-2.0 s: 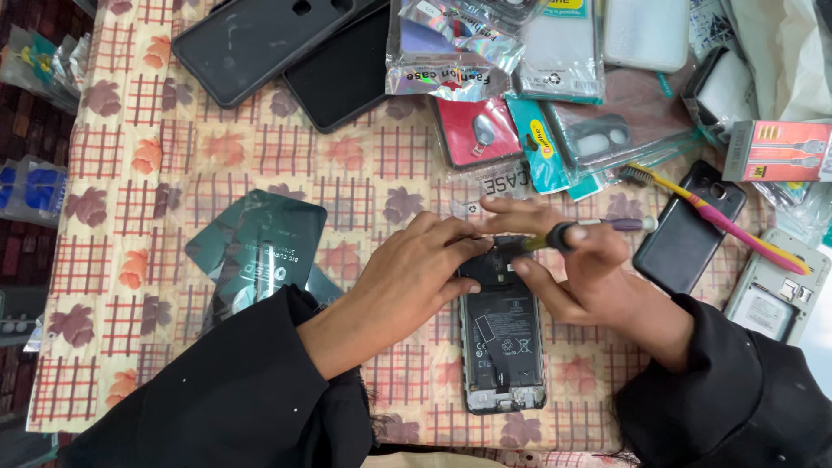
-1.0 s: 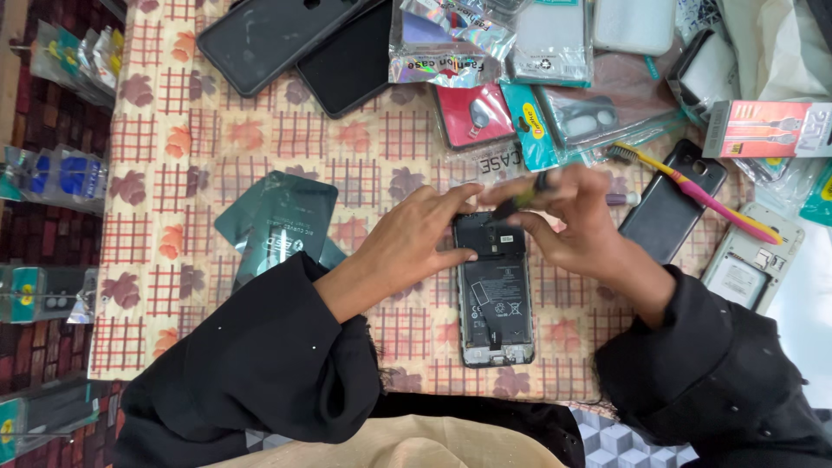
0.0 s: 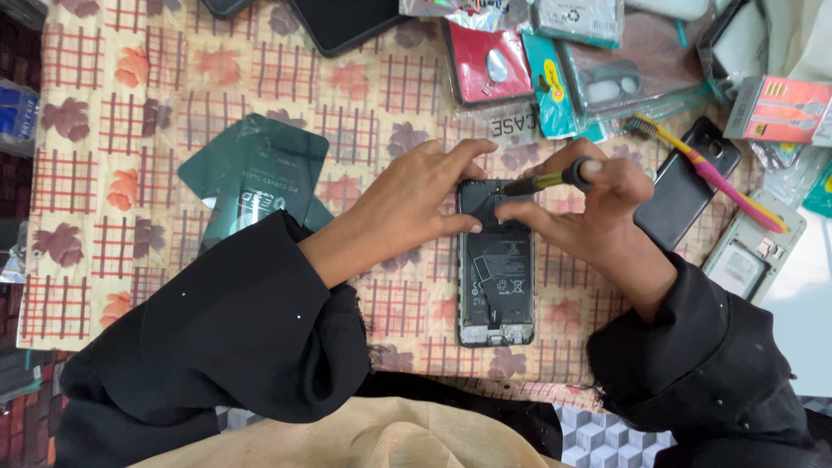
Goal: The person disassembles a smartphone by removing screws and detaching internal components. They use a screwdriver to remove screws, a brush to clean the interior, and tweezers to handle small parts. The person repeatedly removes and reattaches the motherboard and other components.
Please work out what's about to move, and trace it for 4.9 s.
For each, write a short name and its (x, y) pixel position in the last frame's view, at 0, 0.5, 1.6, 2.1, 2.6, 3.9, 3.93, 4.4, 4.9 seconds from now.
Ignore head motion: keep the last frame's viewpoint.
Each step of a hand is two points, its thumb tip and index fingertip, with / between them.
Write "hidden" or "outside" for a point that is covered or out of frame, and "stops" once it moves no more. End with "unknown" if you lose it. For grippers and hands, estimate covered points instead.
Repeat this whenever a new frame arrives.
green and black screwdriver: (543, 181) (548, 168) (554, 179) (557, 169) (583, 145) (621, 241) (620, 239) (574, 262) (641, 257)
black plastic motherboard cover: (490, 207) (490, 207) (490, 207) (512, 203) (518, 201) (434, 155) (433, 155) (415, 151) (415, 151)
left hand: (477, 235)/(491, 147) (481, 228)/(486, 156) (487, 230)/(500, 140) (488, 231)/(515, 144) (490, 226)/(517, 140) (398, 190)/(414, 102) (405, 191)/(415, 101) (474, 219)/(500, 193) (486, 239)/(489, 196)
right hand: (501, 207)/(586, 162) (515, 209)/(555, 185) (538, 200)/(588, 174) (515, 179)/(597, 133) (565, 160)/(622, 111) (572, 243)/(563, 230) (570, 241)/(562, 229) (547, 256)/(536, 249) (601, 247)/(589, 239)

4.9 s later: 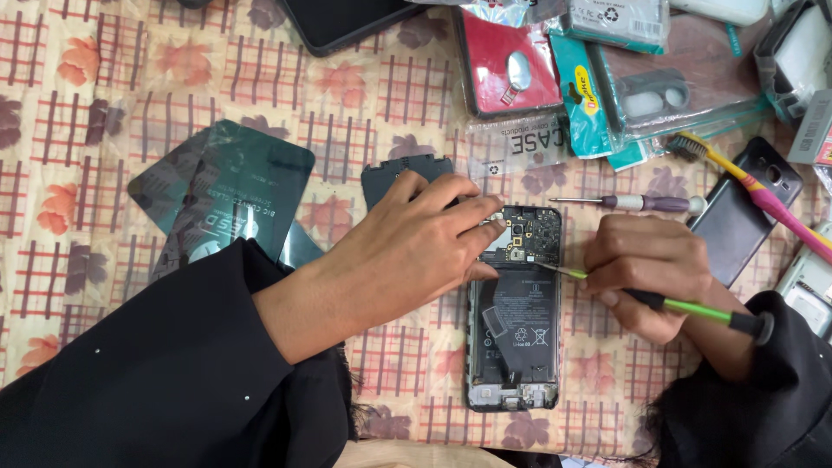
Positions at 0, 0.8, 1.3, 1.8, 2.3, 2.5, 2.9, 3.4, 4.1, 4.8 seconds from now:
green and black screwdriver: (653, 300) (630, 288) (578, 255) (581, 256) (699, 208) (670, 156) (644, 181) stops
phone motherboard: (521, 235) (521, 235) (517, 240) (515, 239) (452, 141) (391, 123) (386, 112) stops
yellow and pink toothbrush: (762, 198) (762, 198) (762, 198) (762, 198) (762, 198) (762, 198) (719, 170) (739, 193) (578, 239) (628, 209)
left hand: (482, 277)/(486, 229) (483, 249)/(479, 234) (485, 290)/(519, 200) (481, 273)/(518, 184) (441, 146)/(433, 122) (371, 123)/(337, 98) (436, 184)/(452, 155) (513, 408)/(511, 305) (523, 417)/(517, 305) (524, 420)/(519, 308)
right hand: (611, 290)/(597, 281) (577, 275)/(579, 245) (548, 241)/(545, 229) (540, 244)/(557, 223) (629, 204)/(665, 188) (663, 190)/(709, 174) (714, 179)/(733, 169) (731, 208)/(750, 189) (624, 234)/(598, 231) (654, 221)/(639, 204)

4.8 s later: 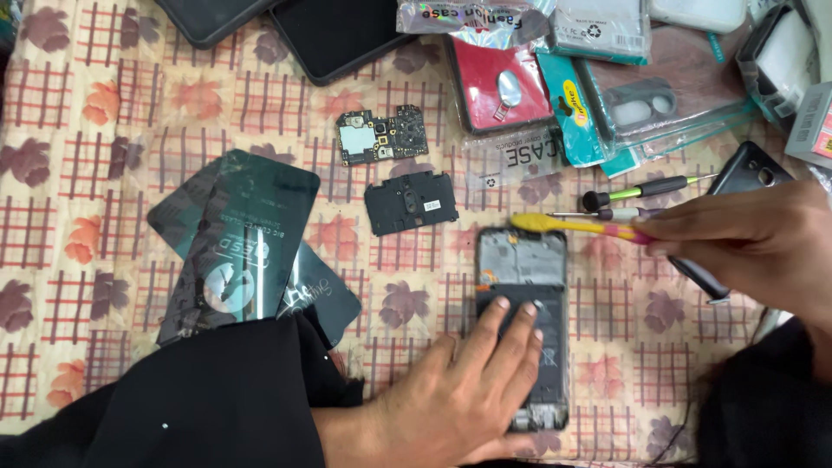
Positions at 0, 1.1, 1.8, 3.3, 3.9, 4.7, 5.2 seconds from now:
yellow and pink toothbrush: (627, 233) (651, 277) (638, 276) (616, 272) (617, 264) (643, 281) (607, 290)
right hand: (659, 234)/(642, 217) (690, 261)/(674, 268) (664, 279)/(654, 270) (650, 262)/(640, 253) (646, 258)/(630, 243) (684, 271)/(672, 264) (645, 275)/(627, 262)

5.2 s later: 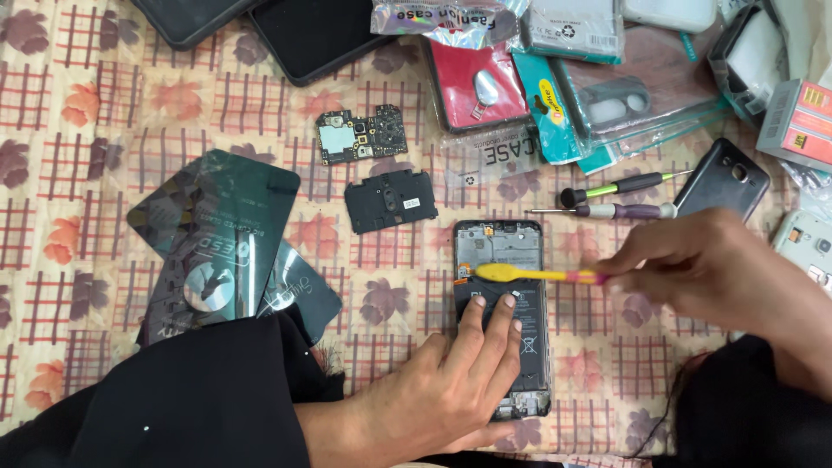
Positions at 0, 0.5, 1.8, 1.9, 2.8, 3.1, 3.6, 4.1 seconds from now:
black plastic motherboard cover: (390, 202) (390, 202) (395, 193) (398, 191) (430, 205) (418, 178) (415, 188) (420, 194)
yellow and pink toothbrush: (582, 277) (553, 287) (707, 151) (713, 151) (696, 147) stops
left hand: (513, 434)/(501, 323) (509, 434)/(497, 327) (381, 237)/(373, 161) (380, 232)/(373, 162) (412, 216)/(422, 185) (396, 189)/(392, 157) (387, 185)/(392, 161) (385, 191)/(399, 135)
right hand: (627, 267)/(609, 255) (602, 273)/(583, 266) (711, 155)/(731, 134) (727, 148)/(736, 134) (676, 178)/(665, 152) (675, 179)/(660, 150) (675, 177)/(653, 147) (678, 178)/(655, 154)

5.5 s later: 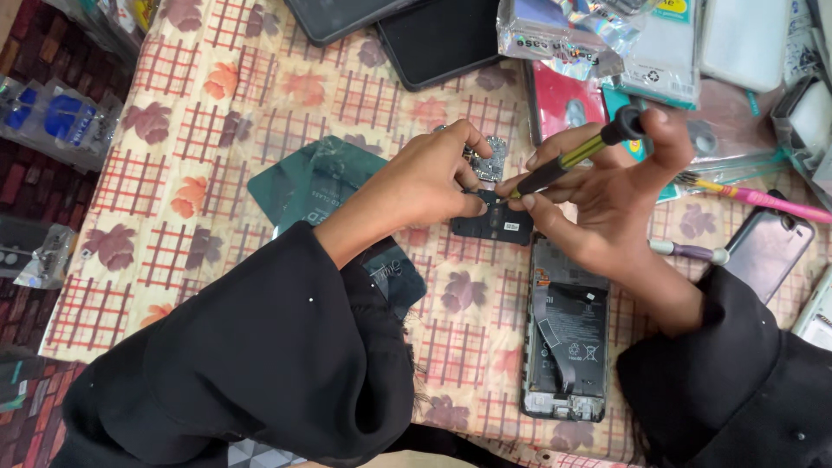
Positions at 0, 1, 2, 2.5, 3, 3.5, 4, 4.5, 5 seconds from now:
green and black screwdriver: (572, 157) (552, 194) (542, 198) (527, 219) (641, 220) (620, 212) (633, 206) (634, 202) (726, 194)
black plastic motherboard cover: (493, 220) (490, 221) (490, 215) (480, 215) (495, 197) (495, 203) (498, 203) (492, 202) (515, 153)
left hand: (480, 211)/(480, 153) (475, 212)/(476, 164) (478, 209)/(473, 173) (478, 207)/(478, 170) (468, 184)/(497, 169) (470, 216)/(486, 191) (475, 199)/(472, 198) (465, 198)/(465, 198) (489, 150)/(488, 135)
right hand: (534, 196)/(633, 125) (518, 205)/(610, 173) (510, 231)/(572, 184) (504, 237)/(536, 205) (567, 209)/(595, 180) (553, 211)/(568, 171) (553, 202)/(591, 176) (556, 200)/(703, 193) (635, 203)/outside

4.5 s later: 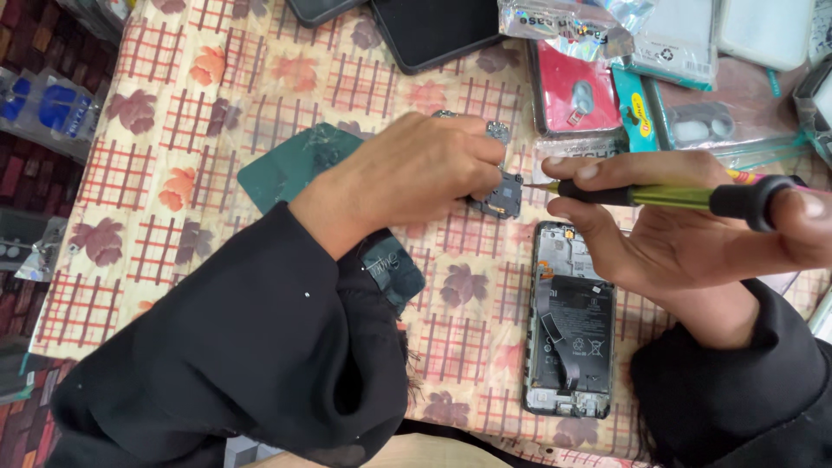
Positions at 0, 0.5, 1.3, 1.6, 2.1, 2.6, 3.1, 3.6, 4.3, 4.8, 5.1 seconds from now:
green and black screwdriver: (650, 195) (757, 187) (696, 208) (694, 204) (682, 191) (667, 220) (658, 217) (661, 231) (657, 231) stops
black plastic motherboard cover: (494, 195) (520, 142) (442, 151) (457, 159) stops
phone motherboard: (478, 126) (478, 126) (478, 126) (479, 142) (538, 155) (605, 243) (585, 237) (593, 249) (589, 254) stops
left hand: (467, 187)/(467, 188) (492, 137)/(491, 120) (412, 112)/(416, 105) (467, 177)/(470, 98) (525, 189)/(522, 127) (569, 277)/(578, 227) (549, 249)/(563, 215) (562, 253)/(587, 231) (561, 255)/(579, 232) (555, 244)/(566, 224) (566, 244)/(594, 198)
right hand: (564, 191)/(734, 191) (650, 195)/outside (665, 212)/(691, 162) (659, 206)/(690, 154) (682, 209)/(670, 160) (609, 247)/(633, 175) (612, 238)/(626, 179) (612, 248)/(626, 197) (613, 242)/(625, 199) (610, 243)/(620, 201) (610, 244)/(621, 193)

